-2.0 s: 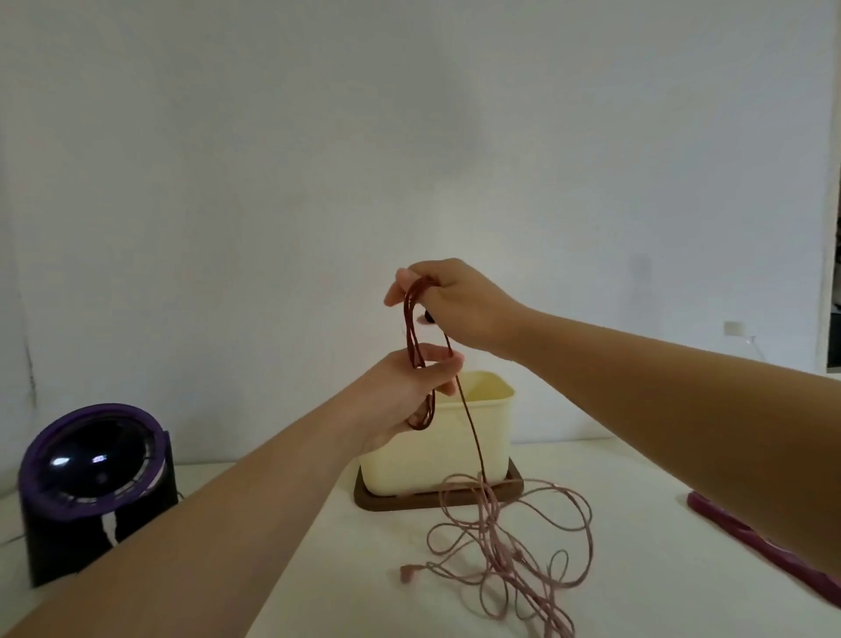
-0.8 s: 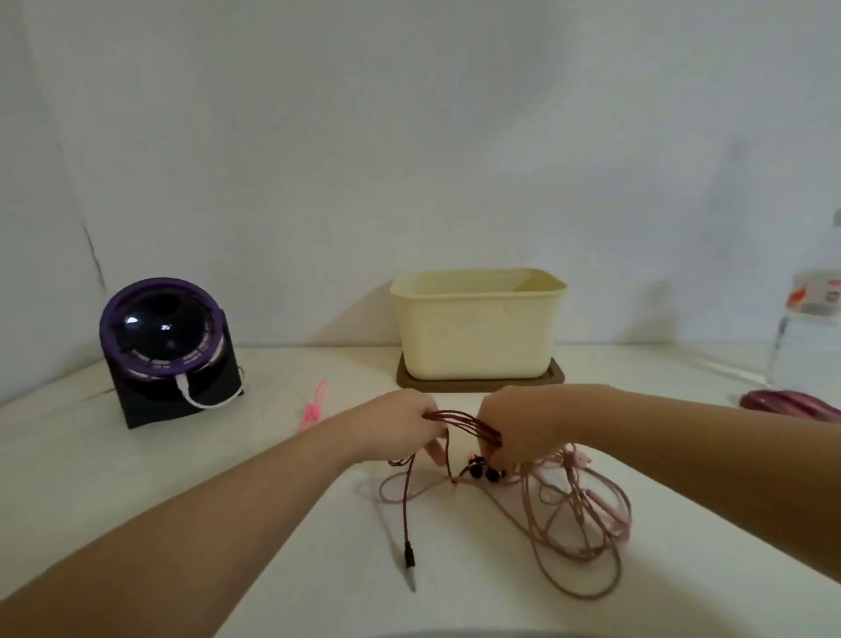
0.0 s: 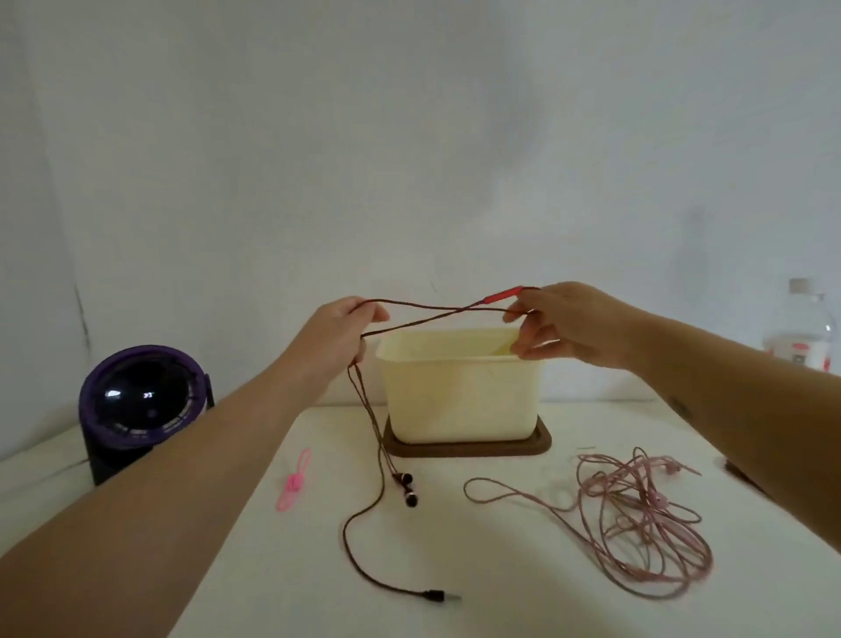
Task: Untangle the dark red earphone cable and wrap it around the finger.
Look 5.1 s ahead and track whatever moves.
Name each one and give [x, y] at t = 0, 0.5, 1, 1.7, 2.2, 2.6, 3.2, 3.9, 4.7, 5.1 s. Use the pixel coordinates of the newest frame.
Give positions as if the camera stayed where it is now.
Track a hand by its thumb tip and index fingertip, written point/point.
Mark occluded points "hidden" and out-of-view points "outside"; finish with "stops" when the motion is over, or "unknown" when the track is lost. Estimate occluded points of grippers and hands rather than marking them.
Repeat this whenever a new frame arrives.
dark red earphones: [427, 318] [423, 307] [454, 345] [478, 363] [443, 363] [432, 398] [426, 346] [453, 362] [464, 377] [441, 447]
left hand: [369, 302]/[388, 317] [311, 332]/[322, 344] [302, 412]/[320, 412] [453, 298]/[451, 329] [375, 291]/[405, 299] [407, 339]/[433, 346] [410, 324]/[414, 319] [439, 333]/[442, 342] [388, 346]/[390, 352] [426, 364]/[426, 372]
right hand: [515, 294]/[504, 320] [529, 228]/[538, 271] [535, 236]/[537, 261] [502, 273]/[505, 304] [520, 366]/[532, 408] [463, 397]/[450, 362] [442, 310]/[427, 322] [456, 375]/[476, 381] [555, 396]/[564, 399] [443, 381]/[440, 358]

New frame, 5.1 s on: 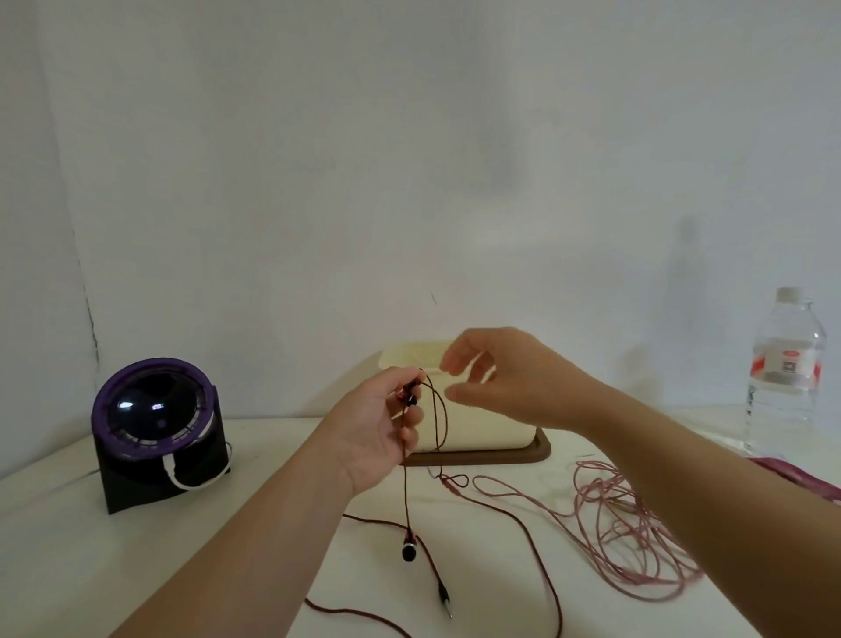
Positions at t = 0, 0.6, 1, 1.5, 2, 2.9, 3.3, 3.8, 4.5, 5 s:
dark red earphones: [440, 454] [440, 461] [441, 463] [445, 468] [451, 473] [451, 456] [439, 471] [410, 370] [445, 392] [427, 299]
left hand: [425, 373]/[425, 381] [437, 392]/[453, 380] [433, 386]/[452, 381] [434, 378]/[440, 398] [437, 378]/[444, 398] [433, 365]/[447, 381] [441, 366]/[457, 359] [313, 341]/[327, 341] [332, 407]/[347, 402] [403, 291]/[430, 319]
right hand: [441, 389]/[438, 367] [435, 384]/[442, 382] [451, 387]/[445, 390] [456, 389]/[451, 382] [456, 396]/[451, 392] [450, 391]/[448, 380] [426, 366]/[427, 343] [474, 385]/[481, 392] [478, 305]/[466, 303] [446, 271]/[434, 283]

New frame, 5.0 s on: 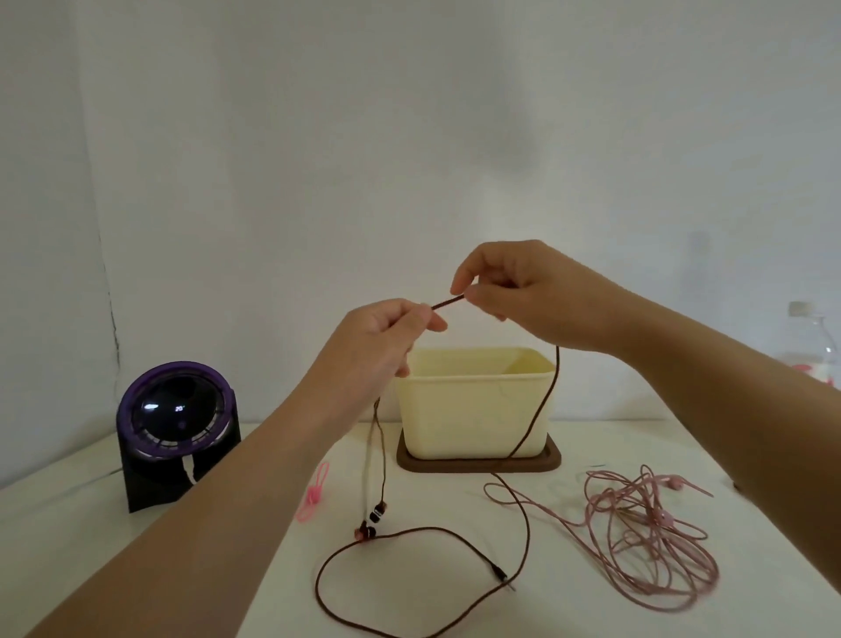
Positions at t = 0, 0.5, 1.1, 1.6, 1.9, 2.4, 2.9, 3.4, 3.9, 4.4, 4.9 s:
dark red earphones: [447, 309] [445, 341] [465, 456] [454, 391] [419, 355] [420, 360] [427, 370] [436, 376] [450, 372] [414, 355] [429, 373]
left hand: [424, 301]/[450, 328] [375, 274]/[398, 298] [427, 343]/[440, 367] [438, 314]/[459, 328] [403, 316]/[419, 311] [412, 340]/[424, 325] [429, 346]/[450, 342] [444, 354]/[458, 352] [452, 338]/[478, 347] [406, 327]/[428, 318] [434, 344]/[462, 360]
right hand: [465, 282]/[454, 294] [513, 388]/[507, 407] [429, 346]/[417, 377] [427, 340]/[426, 359] [413, 367]/[416, 393] [432, 330]/[432, 363] [433, 327]/[438, 359] [439, 323]/[441, 355] [457, 315]/[458, 347] [416, 374]/[419, 395] [437, 371]/[435, 382]

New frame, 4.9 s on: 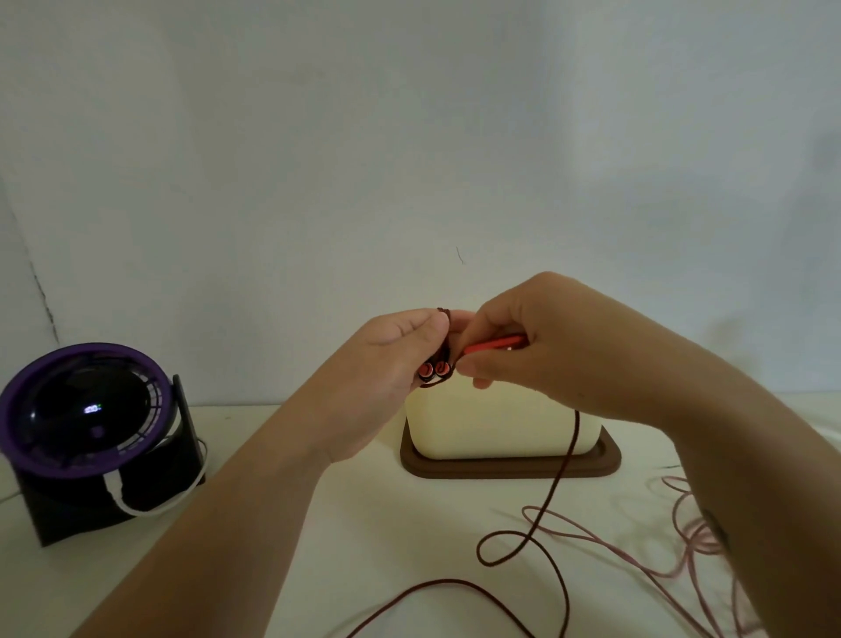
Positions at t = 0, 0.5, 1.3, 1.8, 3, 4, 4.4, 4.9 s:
dark red earphones: [442, 362] [445, 363] [471, 376] [494, 371] [467, 331] [469, 348] [397, 297] [448, 359]
left hand: [449, 314]/[494, 338] [447, 331]/[468, 314] [465, 349]/[514, 350] [495, 348]/[560, 346] [464, 303]/[527, 298] [467, 313]/[532, 323] [376, 265]/[423, 253] [454, 321]/[489, 335]
right hand: [455, 359]/[453, 379] [462, 355]/[439, 369] [467, 333]/[462, 334] [513, 286]/[483, 298] [472, 294]/[473, 329] [466, 287]/[472, 335] [418, 351]/[422, 394] [472, 271]/[471, 312]

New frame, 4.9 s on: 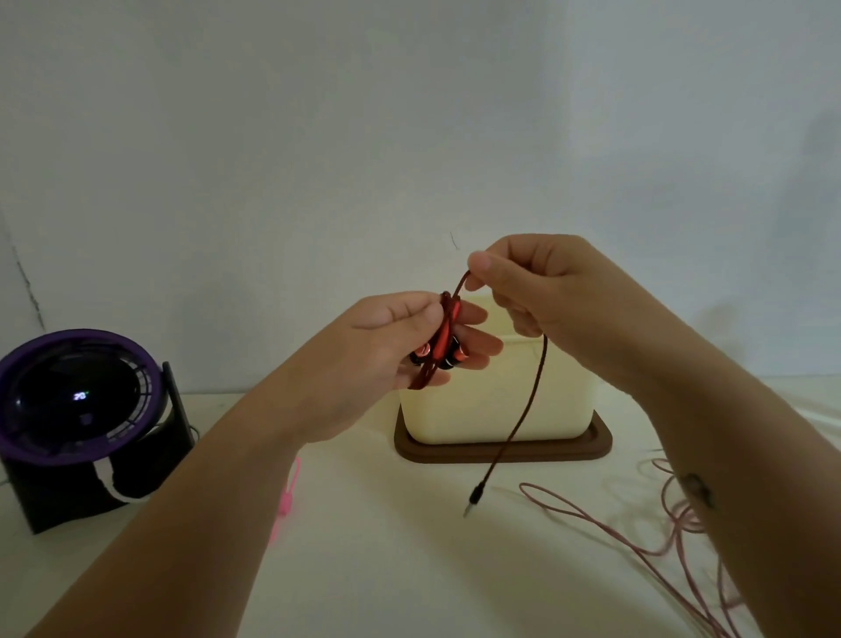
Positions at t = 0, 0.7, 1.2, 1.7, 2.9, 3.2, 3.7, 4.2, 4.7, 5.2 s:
dark red earphones: [442, 342] [403, 297] [440, 355] [422, 334] [444, 306] [448, 317] [462, 333] [480, 346] [458, 373] [460, 357]
left hand: [448, 304]/[483, 318] [392, 264]/[438, 264] [450, 309]/[486, 347] [421, 267]/[429, 309] [415, 270]/[430, 318] [419, 263]/[424, 322] [450, 314]/[448, 363] [475, 321]/[480, 378] [457, 340]/[445, 391] [448, 328]/[452, 365]
right hand: [467, 253]/[465, 295] [410, 330]/[414, 374] [453, 276]/[477, 318] [451, 273]/[441, 287] [460, 295]/[444, 297] [442, 307]/[438, 318] [442, 284]/[451, 313] [430, 283]/[444, 336] [449, 336]/[461, 339] [476, 322]/[474, 326]

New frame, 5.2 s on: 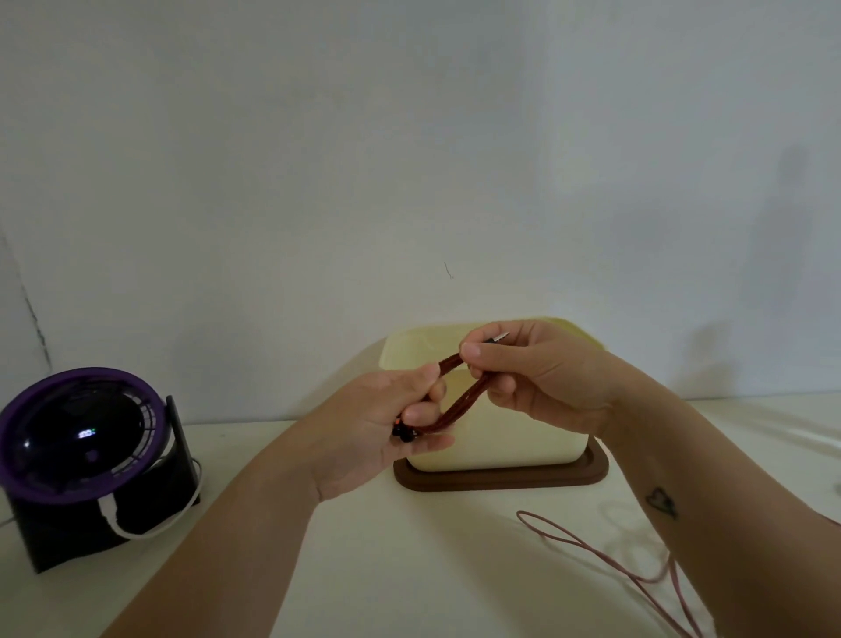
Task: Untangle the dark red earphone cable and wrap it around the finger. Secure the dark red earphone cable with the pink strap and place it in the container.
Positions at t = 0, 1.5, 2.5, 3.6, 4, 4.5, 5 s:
dark red earphones: [451, 391] [426, 411] [246, 521] [242, 516] [300, 410] [449, 278] [467, 294]
pink silicone strap: hidden hidden [262, 537] [311, 489] [335, 401] [479, 269] [489, 320]
left hand: [439, 363]/[444, 398] [429, 410]/[412, 425] [249, 500]/[275, 525] [242, 503]/[266, 522] [302, 384]/[320, 422] [443, 252]/[485, 293] [467, 299]/[473, 341]
right hand: [465, 358]/[463, 361] [426, 407]/[421, 402] [271, 532]/[290, 547] [314, 489]/[316, 484] [340, 408]/[335, 398] [450, 278]/[458, 277] [456, 324]/[467, 335]

